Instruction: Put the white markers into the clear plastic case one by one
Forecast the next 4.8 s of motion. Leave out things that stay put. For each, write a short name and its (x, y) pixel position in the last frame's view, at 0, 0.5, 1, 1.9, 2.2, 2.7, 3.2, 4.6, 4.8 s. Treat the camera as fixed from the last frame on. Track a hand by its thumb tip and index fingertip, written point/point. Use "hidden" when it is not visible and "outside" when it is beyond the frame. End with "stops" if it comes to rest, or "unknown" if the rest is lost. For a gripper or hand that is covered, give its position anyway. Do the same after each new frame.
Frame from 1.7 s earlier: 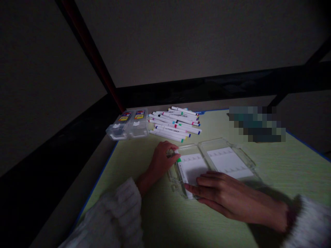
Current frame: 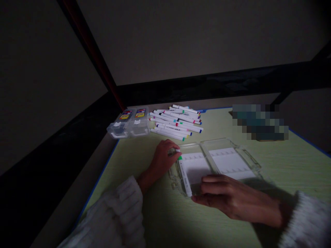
open clear plastic case: (213, 167) (213, 167) (213, 167) (213, 167) (213, 167) (213, 167) (213, 160) (214, 163) (215, 164)
white marker with green band: (184, 173) (184, 173) (184, 173) (185, 171) (189, 169) (191, 164) stops
left hand: (180, 154)/(180, 152) (180, 154)/(179, 152) (180, 154)/(179, 152) (173, 148)/(180, 148) (172, 148)/(180, 146) (167, 133)/(171, 131) (164, 138)/(170, 133) (166, 138)/(172, 136) (167, 138)/(172, 136)
right hand: (204, 203)/(191, 201) (205, 199)/(187, 193) (204, 199)/(186, 192) (203, 196)/(191, 191) (204, 192)/(190, 186) (207, 186)/(192, 180) (207, 184)/(192, 178) (207, 192)/(208, 196) (209, 197)/(210, 200)

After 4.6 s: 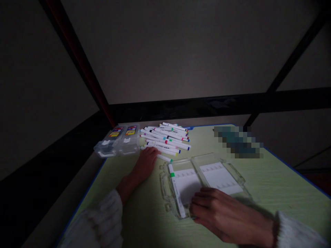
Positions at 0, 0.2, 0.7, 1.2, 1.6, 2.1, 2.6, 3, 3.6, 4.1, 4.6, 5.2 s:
white marker with teal ends: (158, 156) (159, 156) (156, 154) (161, 154) (170, 163) (184, 180) (180, 176) (180, 175) (181, 182) (181, 184) (182, 185) (182, 187)
left hand: (157, 158)/(162, 155) (158, 158)/(163, 155) (156, 156)/(159, 154) (159, 157)/(164, 153) (165, 163)/(170, 161) (178, 177)/(185, 175) (164, 164)/(168, 157) (163, 161)/(166, 149) (167, 164)/(168, 154) (170, 166)/(172, 158) (171, 168)/(174, 161) (171, 167)/(175, 163)
right hand: (197, 218)/(198, 223) (199, 224)/(201, 227) (199, 224)/(200, 229) (196, 218)/(194, 220) (194, 197)/(196, 197) (193, 195)/(199, 198) (198, 193)/(201, 202) (196, 195)/(201, 205) (191, 216)/(190, 211) (189, 229)/(186, 212) (190, 229)/(188, 217) (190, 232)/(189, 221)

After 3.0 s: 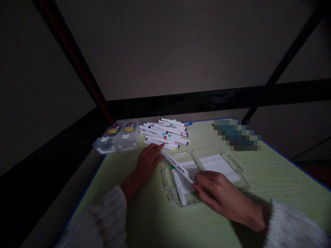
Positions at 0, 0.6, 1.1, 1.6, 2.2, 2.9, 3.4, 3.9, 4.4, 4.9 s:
white marker with teal ends: (179, 168) (180, 175) (180, 177) (180, 178) (181, 180) (182, 180) (182, 180) (185, 176) (219, 211) (251, 163)
left hand: (162, 155)/(165, 144) (166, 158)/(167, 149) (169, 160)/(171, 152) (170, 162)/(173, 155) (170, 161)/(174, 157) (170, 161)/(176, 156) (169, 161)/(175, 155) (167, 160)/(172, 154) (194, 185)/(193, 179) (187, 174)/(187, 173)
right hand: (195, 187)/(200, 196) (189, 206)/(189, 202) (188, 218)/(185, 203) (189, 219)/(187, 208) (189, 221)/(188, 211) (190, 221)/(189, 211) (191, 211)/(190, 209) (198, 202)/(188, 195) (200, 190)/(190, 187) (205, 171)/(199, 168)

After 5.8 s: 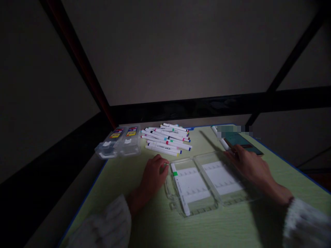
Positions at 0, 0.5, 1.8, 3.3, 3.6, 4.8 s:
white marker with teal ends: (222, 140) (223, 143) (224, 141) (216, 134) stops
white marker with yellow ends: (162, 150) (162, 150) (162, 150) (166, 155) (166, 154) (190, 164)
left hand: (166, 167)/(169, 167) (169, 169)/(170, 165) (167, 168)/(169, 165) (157, 157)/(162, 154) (156, 157)/(161, 154) (194, 167)/(184, 149)
right hand: (227, 153)/(233, 157) (228, 153)/(233, 157) (232, 153)/(232, 154) (217, 163)/(215, 166) (215, 165)/(214, 170) (210, 195)/(194, 187)

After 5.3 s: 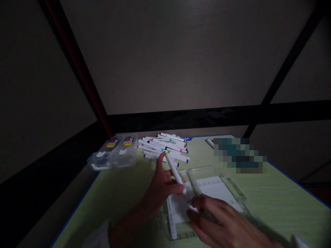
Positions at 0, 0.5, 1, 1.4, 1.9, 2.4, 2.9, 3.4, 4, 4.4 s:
white marker with yellow ends: (179, 181) (176, 195) (176, 196) (176, 195) (176, 197) (174, 198) (173, 199) (172, 200) stops
left hand: (184, 186)/(164, 154) (175, 171)/(168, 164) (173, 173)/(169, 166) (171, 172)/(168, 165) (170, 170)/(169, 166) (165, 169)/(167, 163) (165, 173)/(168, 166) (166, 174)/(168, 167) (168, 177)/(168, 170) (168, 178)/(168, 171)
right hand: (197, 225)/(191, 222) (190, 243)/(182, 234) (186, 240)/(185, 247) outside/(184, 246) outside outside/(179, 233) outside/(172, 230) outside/(171, 232) outside/(170, 232) outside/(168, 225)

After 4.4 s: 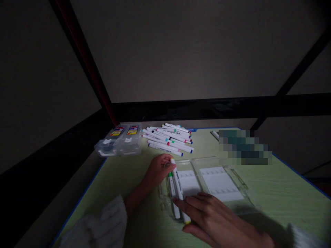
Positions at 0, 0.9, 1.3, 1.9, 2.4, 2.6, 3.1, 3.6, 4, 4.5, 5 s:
white marker with yellow ends: (179, 188) (178, 189) (179, 189) (179, 189) (178, 185) (178, 181) (179, 178) (182, 170) stops
left hand: (175, 166)/(174, 160) (175, 166)/(174, 161) (175, 166)/(174, 161) (175, 166)/(174, 160) (172, 162)/(170, 157) (169, 158)/(167, 154) (167, 156)/(163, 152) (166, 156)/(158, 153) (164, 156)/(156, 152) stops
right hand: (186, 233)/(175, 208) (184, 229)/(172, 207) (186, 233)/(175, 207) (185, 232)/(175, 206) (185, 224)/(176, 203) (190, 220)/(182, 203) (197, 209)/(191, 207) (203, 189)/(202, 191) (196, 185)/(205, 190) (196, 187)/(198, 192) (198, 185)/(206, 193)

